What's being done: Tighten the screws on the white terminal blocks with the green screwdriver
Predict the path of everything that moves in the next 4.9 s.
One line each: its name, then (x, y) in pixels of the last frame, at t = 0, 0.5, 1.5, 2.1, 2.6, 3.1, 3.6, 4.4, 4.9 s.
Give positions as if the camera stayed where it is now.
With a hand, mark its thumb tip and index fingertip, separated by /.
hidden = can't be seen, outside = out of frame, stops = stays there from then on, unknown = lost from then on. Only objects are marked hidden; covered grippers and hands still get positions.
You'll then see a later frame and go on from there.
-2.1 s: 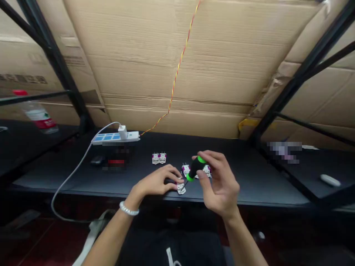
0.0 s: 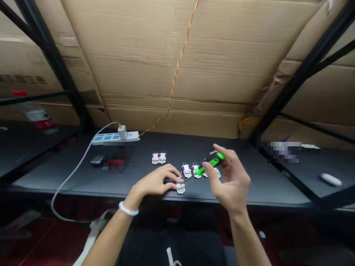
green and black screwdriver: (206, 166) (206, 161) (227, 161) (240, 165) (236, 169) (227, 170) (220, 168) (220, 170) (213, 166)
white and purple terminal block: (180, 188) (171, 172) hidden (179, 169) stops
white and purple terminal block: (163, 158) (163, 158) (163, 158) (166, 166) (169, 173) (170, 187) (194, 190) stops
left hand: (179, 187)/(184, 185) (176, 177)/(177, 173) (179, 175)/(183, 172) (171, 163)/(175, 157) (160, 180)/(169, 178) (161, 187)/(169, 185) (185, 195)/(188, 190) stops
right hand: (205, 164)/(212, 147) (201, 157)/(211, 150) (223, 155)/(236, 151) (237, 158)/(252, 155) (230, 163)/(247, 157) (223, 168)/(236, 154) (218, 166)/(224, 149) (216, 169)/(223, 151) (211, 162)/(214, 149)

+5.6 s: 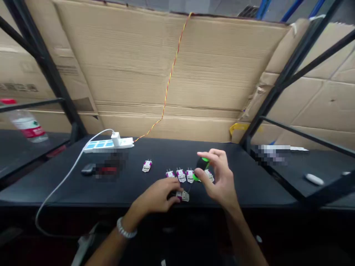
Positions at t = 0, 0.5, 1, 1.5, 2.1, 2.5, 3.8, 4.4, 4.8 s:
right hand: (199, 167)/(198, 155) (202, 166)/(196, 151) (197, 168)/(195, 152) (201, 166)/(196, 147) (200, 166)/(200, 146) (198, 167)/(197, 147) (201, 166)/(202, 147) (203, 171)/(200, 151) (206, 171)/(201, 149)

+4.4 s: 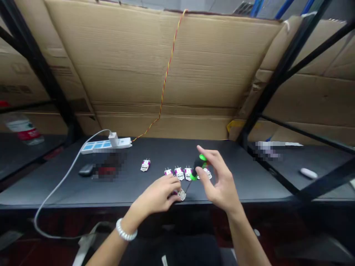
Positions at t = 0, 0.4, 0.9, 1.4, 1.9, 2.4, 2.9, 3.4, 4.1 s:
green and black screwdriver: (197, 168) (197, 168) (201, 169) (201, 169) (201, 168) (200, 169) (203, 168) (208, 170) (209, 170)
right hand: (199, 168)/(196, 149) (202, 168)/(197, 147) (202, 170)/(202, 149) (204, 170)/(205, 148) (207, 167)/(203, 147) (199, 170)/(200, 151) (203, 168)/(205, 146) (207, 168)/(211, 150) (208, 168)/(212, 150)

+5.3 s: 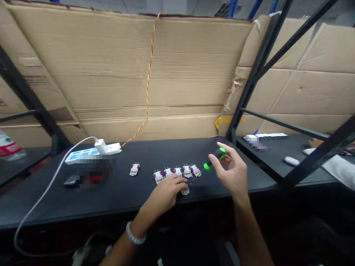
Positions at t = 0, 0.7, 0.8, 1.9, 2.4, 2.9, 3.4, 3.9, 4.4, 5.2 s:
green and black screwdriver: (212, 160) (218, 159) (219, 159) (195, 167) (196, 169) (195, 171) (195, 167) (194, 166) (190, 168) (195, 167)
left hand: (178, 189)/(190, 191) (188, 187)/(196, 186) (186, 186)/(194, 184) (183, 199)/(188, 186) (185, 205)/(189, 185) stops
right hand: (210, 155)/(216, 144) (216, 153)/(221, 143) (217, 153)/(223, 142) (194, 168)/(196, 148) (195, 164)/(197, 153) (192, 166)/(193, 154) (195, 163)/(192, 148) (196, 163)/(190, 146) (187, 165)/(186, 153) (193, 161)/(190, 148)

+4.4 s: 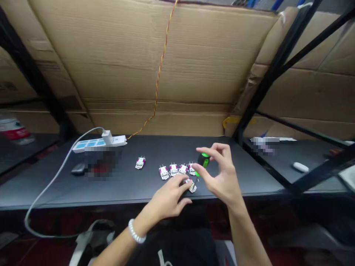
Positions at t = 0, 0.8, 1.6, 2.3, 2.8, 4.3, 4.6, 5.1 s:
green and black screwdriver: (201, 166) (206, 165) (205, 166) (205, 165) (201, 163) (205, 164) (206, 163) (224, 162)
right hand: (197, 162)/(198, 150) (204, 159)/(202, 145) (207, 160)/(203, 143) (204, 159)/(202, 142) (206, 158)/(200, 143) (201, 159)/(202, 144) (208, 160)/(208, 142) (222, 156)/(230, 146)

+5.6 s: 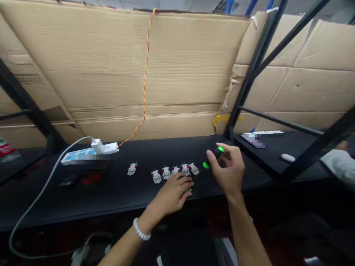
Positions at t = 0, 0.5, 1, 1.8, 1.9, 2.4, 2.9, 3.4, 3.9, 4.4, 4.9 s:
green and black screwdriver: (211, 159) (223, 157) (227, 157) (204, 163) (195, 167) (187, 170) (183, 173) (184, 172) (183, 175) stops
white and purple terminal block: (133, 168) (133, 168) (133, 168) (140, 189) (146, 193) (161, 198) (164, 199) stops
left hand: (191, 193)/(196, 187) (191, 190)/(195, 184) (189, 186)/(193, 172) (142, 192)/(150, 181) (151, 198)/(159, 185) (163, 207)/(168, 193) (169, 208)/(170, 194) stops
right hand: (209, 152)/(215, 145) (222, 149)/(230, 143) (225, 150)/(235, 143) (203, 164)/(208, 148) (193, 167)/(198, 151) (186, 168)/(189, 153) (181, 171)/(185, 155) (181, 171)/(186, 156) (179, 174)/(184, 158) stops

